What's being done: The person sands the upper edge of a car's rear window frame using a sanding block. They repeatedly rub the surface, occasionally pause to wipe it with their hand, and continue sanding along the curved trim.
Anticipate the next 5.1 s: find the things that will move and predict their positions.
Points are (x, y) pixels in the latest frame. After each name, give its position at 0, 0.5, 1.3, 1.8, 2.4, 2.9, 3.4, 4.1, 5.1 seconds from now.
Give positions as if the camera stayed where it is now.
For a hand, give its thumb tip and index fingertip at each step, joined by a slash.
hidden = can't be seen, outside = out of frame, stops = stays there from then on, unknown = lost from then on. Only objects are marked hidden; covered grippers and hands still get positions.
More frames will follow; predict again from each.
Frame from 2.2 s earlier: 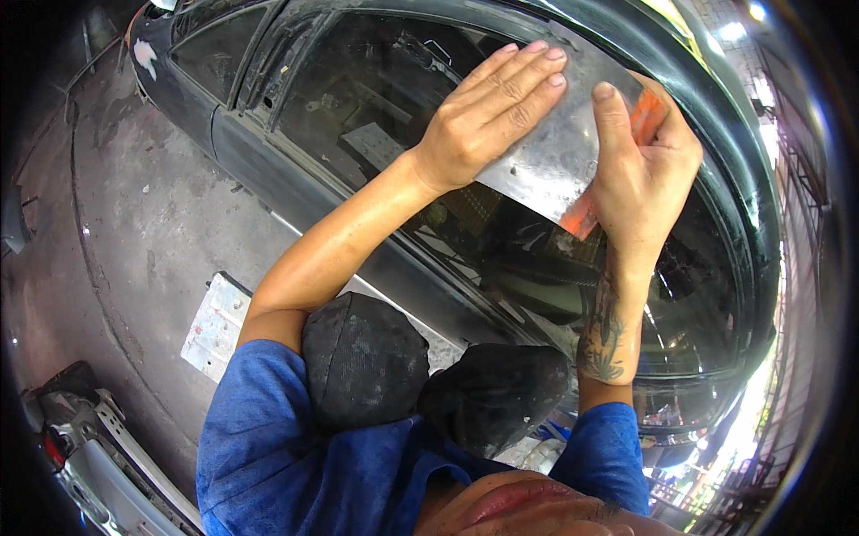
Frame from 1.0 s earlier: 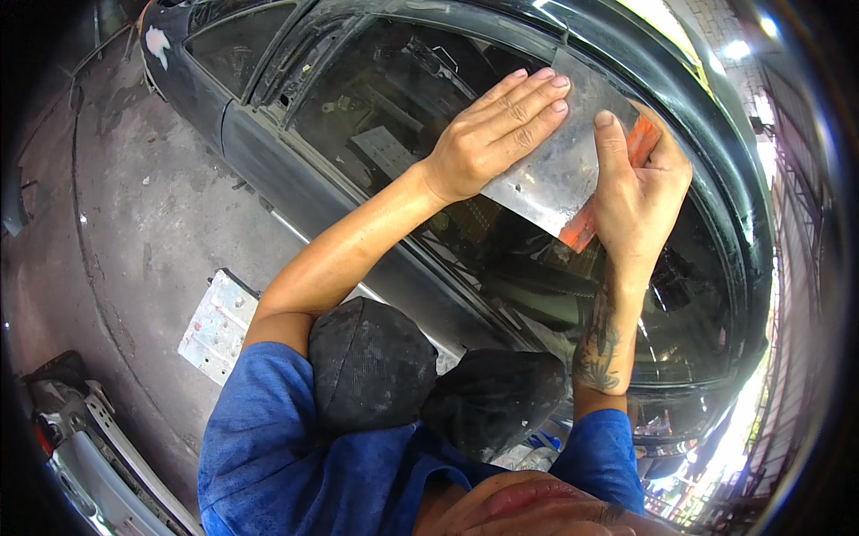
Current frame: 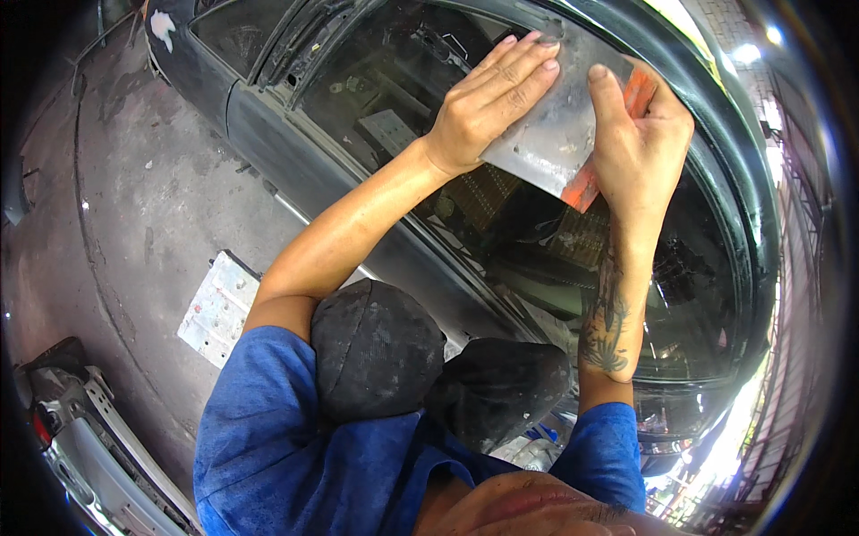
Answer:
metal scraper with orange handle: (569, 115) (558, 106) (517, 86) (437, 262) (469, 359) (491, 330) (604, 170) (593, 155) (579, 149)
left hand: (536, 101)/(557, 66) (528, 97)/(546, 60) (498, 86)/(504, 44) (273, 131)/(264, 110) (536, 121)/(587, 84) (489, 93)/(512, 45) (576, 144)/(608, 130) (578, 134)/(610, 117) (559, 125)/(586, 100)
right hand: (600, 68)/(608, 82) (588, 59)/(598, 60) (546, 38)/(560, 51) (439, 270)/(444, 249) (466, 367)/(465, 327) (507, 329)/(501, 290) (637, 151)/(654, 125) (640, 134)/(658, 113) (629, 104)/(640, 82)

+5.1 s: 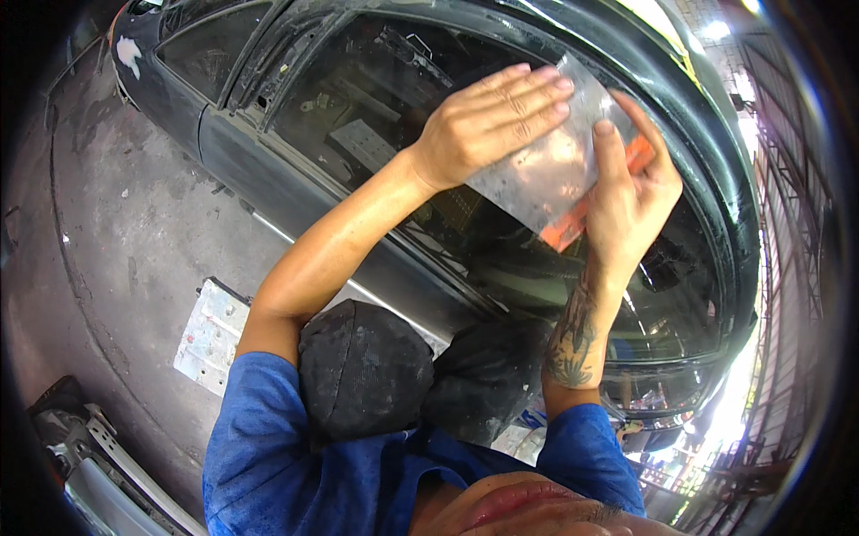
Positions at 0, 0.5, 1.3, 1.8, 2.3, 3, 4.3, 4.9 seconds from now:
metal scraper with orange handle: (553, 155) (515, 121) (489, 108) (476, 91) (466, 92) (448, 74) (435, 68) (430, 67)
left hand: (532, 131)/(558, 105) (491, 100)/(512, 68) (463, 92)/(479, 60) (446, 81)/(462, 45) (441, 76)/(451, 41) (426, 68)/(434, 31) (418, 66)/(420, 28) (413, 66)/(406, 28)
right hand: (602, 108)/(612, 84) (554, 68)/(558, 48) (518, 61)/(521, 37) (497, 33)/(498, 12) (486, 23)/(485, 3) (465, 17)/outside (447, 5)/outside (441, 5)/outside

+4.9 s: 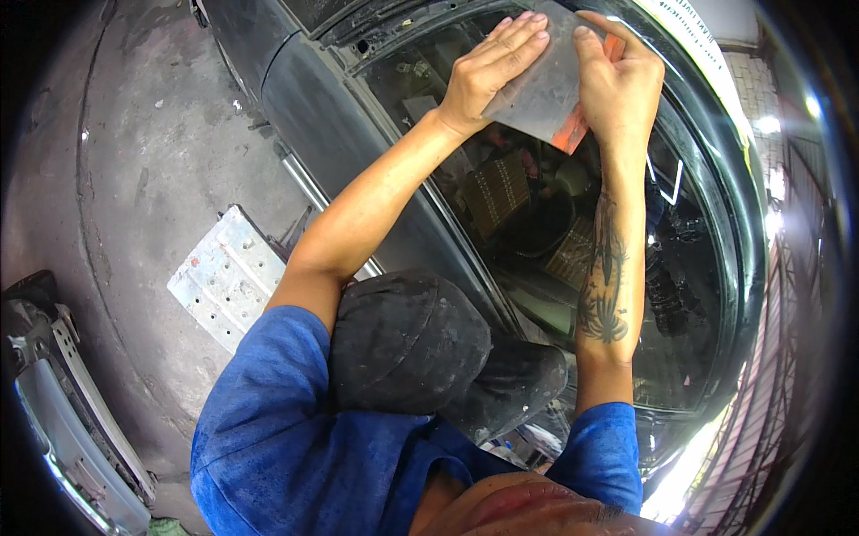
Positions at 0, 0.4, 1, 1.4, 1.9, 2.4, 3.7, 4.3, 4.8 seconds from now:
metal scraper with orange handle: (552, 78) (548, 72) (575, 129) (487, 257) (435, 242) (437, 249) (455, 257) (547, 118) (514, 54)
left hand: (536, 70)/(548, 37) (532, 67)/(544, 34) (537, 72)/(519, 16) (463, 157)/(474, 161) (353, 177)/(357, 187) (331, 82)/(307, 57) (516, 43)/outside (497, 39)/outside (493, 43)/(506, 18)
right hand: (582, 32)/(585, 18) (571, 19)/(574, 4) (598, 86)/(598, 73) (498, 225)/(495, 227) (435, 246)/(439, 240) (439, 257)/(439, 263) (462, 262)/(463, 270) (569, 85)/(583, 64) (534, 17)/(542, 1)

